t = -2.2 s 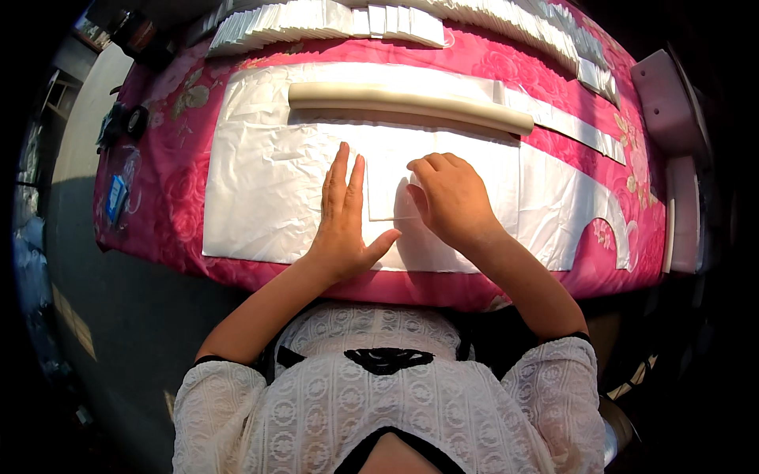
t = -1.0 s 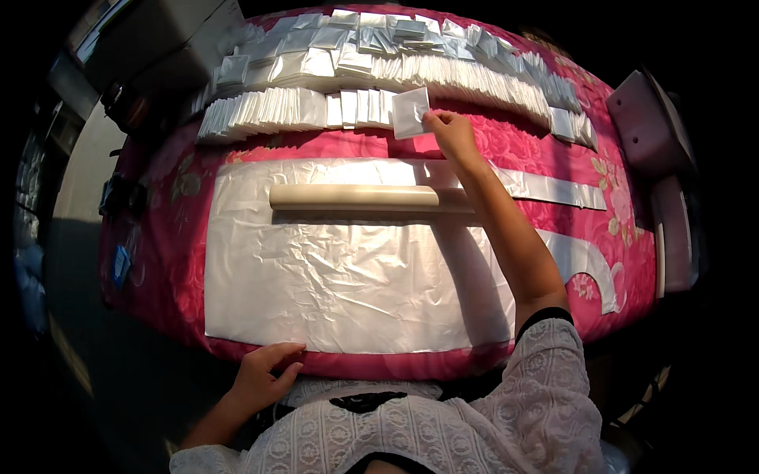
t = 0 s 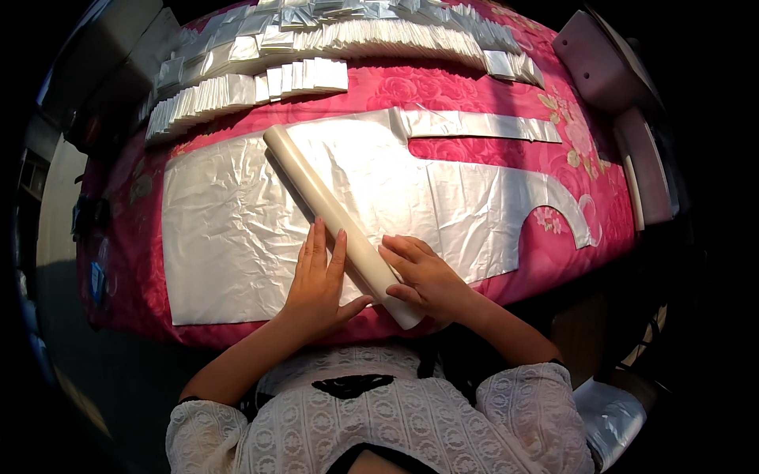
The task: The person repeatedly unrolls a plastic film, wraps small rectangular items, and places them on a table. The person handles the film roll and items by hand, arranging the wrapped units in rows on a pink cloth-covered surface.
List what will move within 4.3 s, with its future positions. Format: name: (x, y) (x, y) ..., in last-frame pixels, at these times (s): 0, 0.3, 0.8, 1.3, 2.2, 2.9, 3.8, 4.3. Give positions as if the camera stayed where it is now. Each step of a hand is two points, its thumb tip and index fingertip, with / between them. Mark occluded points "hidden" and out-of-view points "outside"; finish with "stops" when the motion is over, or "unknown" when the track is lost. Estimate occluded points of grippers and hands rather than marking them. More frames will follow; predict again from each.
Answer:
cream plastic tube: (342, 225) (400, 219) (421, 225) (416, 229) (404, 231) (404, 234) (411, 231) (308, 246)
thin white plastic bag: (332, 213) (332, 213) (350, 216) (318, 226) (319, 223) (322, 210) (294, 222) (301, 217)
left hand: (366, 297)/(344, 232) (415, 296)/(415, 229) (440, 294)/(434, 234) (243, 256)/(248, 260) (387, 262)/(384, 213) (397, 274)/(383, 214) (406, 284)/(391, 213) (223, 302)/(171, 248)
right hand: (391, 284)/(391, 243) (520, 203)/(522, 182) (517, 217)/(529, 221) (418, 322)/(439, 300) (411, 315)/(431, 312) (471, 75)/(457, 61) (416, 242)/(405, 206) (265, 367)/(238, 335)

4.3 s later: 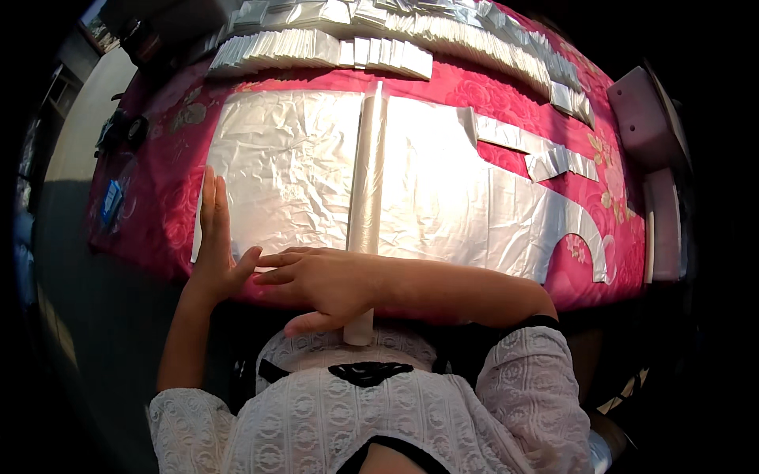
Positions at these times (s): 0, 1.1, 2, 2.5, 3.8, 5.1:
cream plastic tube: (365, 213) (229, 214) (332, 233) (324, 272) (361, 240) (383, 244)
thin white plastic bag: (364, 184) (234, 194) (339, 220) (344, 245) (378, 194) (367, 205)
left hand: (263, 248)/(223, 177) (225, 317)/(245, 292) (282, 294)/(313, 295) (276, 330)/(303, 333) (351, 292)/(364, 260) (365, 313)/(387, 283)
right hand: (297, 325)/(272, 287) (206, 158)/(224, 139) (359, 141)/(361, 137) (392, 167)/(394, 173) (418, 130)/(418, 132) (414, 246)/(397, 221)

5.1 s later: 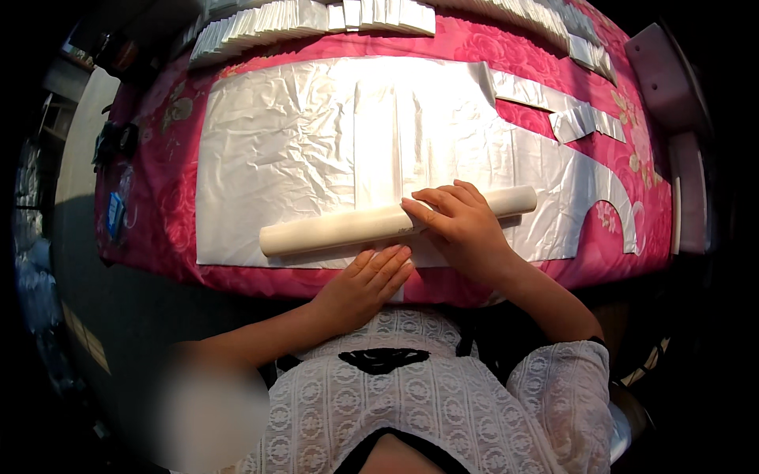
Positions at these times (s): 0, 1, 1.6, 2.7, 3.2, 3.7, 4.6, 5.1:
cream plastic tube: (397, 222) (386, 94) stops
thin white plastic bag: (378, 178) (381, 210) (382, 165) (388, 227) (376, 195) (379, 186) (369, 190) (403, 90)
left hand: (384, 296)/(405, 263) (367, 294)/(378, 248) (341, 199)/(338, 152) (366, 249)/(383, 227) (361, 225)/(350, 178) (368, 198)/(347, 143) (350, 250)/(338, 209) (298, 308)/(299, 301)
right hand: (432, 222)/(411, 196) (405, 243)/(387, 218) (403, 184)/(408, 196) (411, 224)/(395, 208) (401, 203)/(403, 207) (392, 179)/(407, 199) (359, 185)/(352, 153) (277, 309)/(264, 280)

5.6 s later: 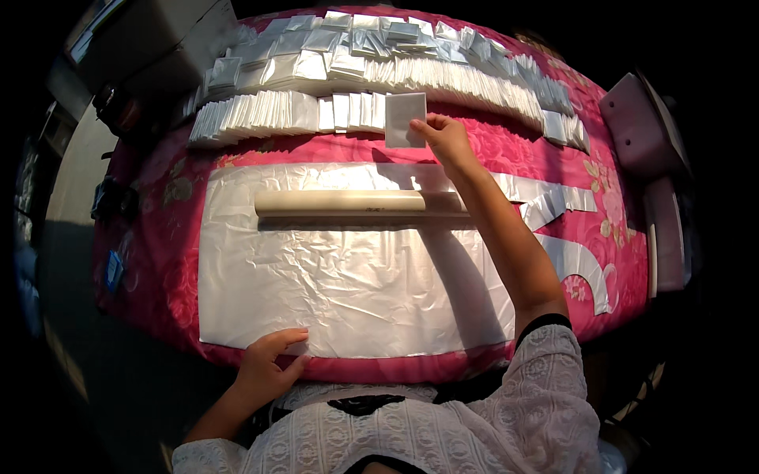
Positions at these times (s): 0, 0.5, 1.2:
cream plastic tube: (368, 203) (359, 204) (440, 280)
left hand: (304, 360)/(302, 335) (318, 354)/(317, 329) (446, 339)/(459, 287)
right hand: (401, 125)/(404, 128) (410, 197)/(413, 165) (562, 267)/(567, 249)

